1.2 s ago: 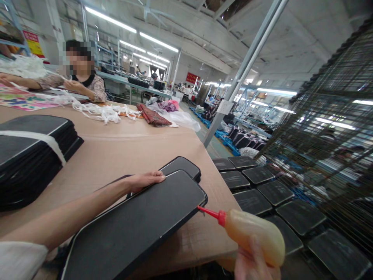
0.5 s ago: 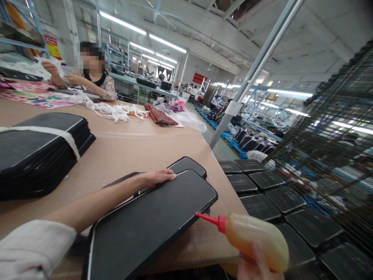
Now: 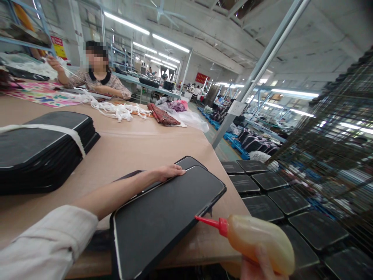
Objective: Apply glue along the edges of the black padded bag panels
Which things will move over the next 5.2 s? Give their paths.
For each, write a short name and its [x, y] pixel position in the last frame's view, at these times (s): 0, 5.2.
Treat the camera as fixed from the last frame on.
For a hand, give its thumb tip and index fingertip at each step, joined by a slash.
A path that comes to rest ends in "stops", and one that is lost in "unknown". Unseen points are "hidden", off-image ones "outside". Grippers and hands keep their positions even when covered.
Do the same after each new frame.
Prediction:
yellow glue bottle with red nozzle: [258, 242] [237, 224]
right hand: [244, 245]/[250, 250] [244, 226]/[241, 222]

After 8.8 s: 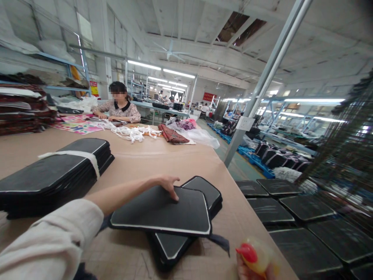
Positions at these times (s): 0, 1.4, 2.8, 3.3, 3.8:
black padded bag panel: [163, 210] [149, 241] [141, 238] [140, 232] [144, 228]
yellow glue bottle with red nozzle: [258, 258] [299, 255] hidden hidden hidden
left hand: [178, 203]/[180, 181] [160, 218]/[180, 212] [155, 213]/[174, 210] [156, 209]/[172, 207] [157, 207]/[173, 202]
right hand: [269, 263]/[262, 249] [299, 265]/[306, 241] unknown

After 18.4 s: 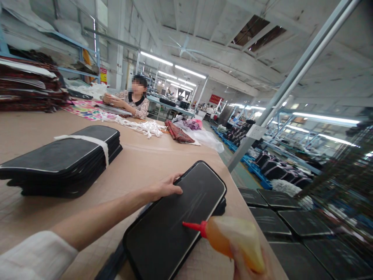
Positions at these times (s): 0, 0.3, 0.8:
yellow glue bottle with red nozzle: [232, 239] [249, 226] [257, 223]
right hand: [233, 235]/[245, 232] [250, 220]/[253, 220] [253, 224]/[262, 223]

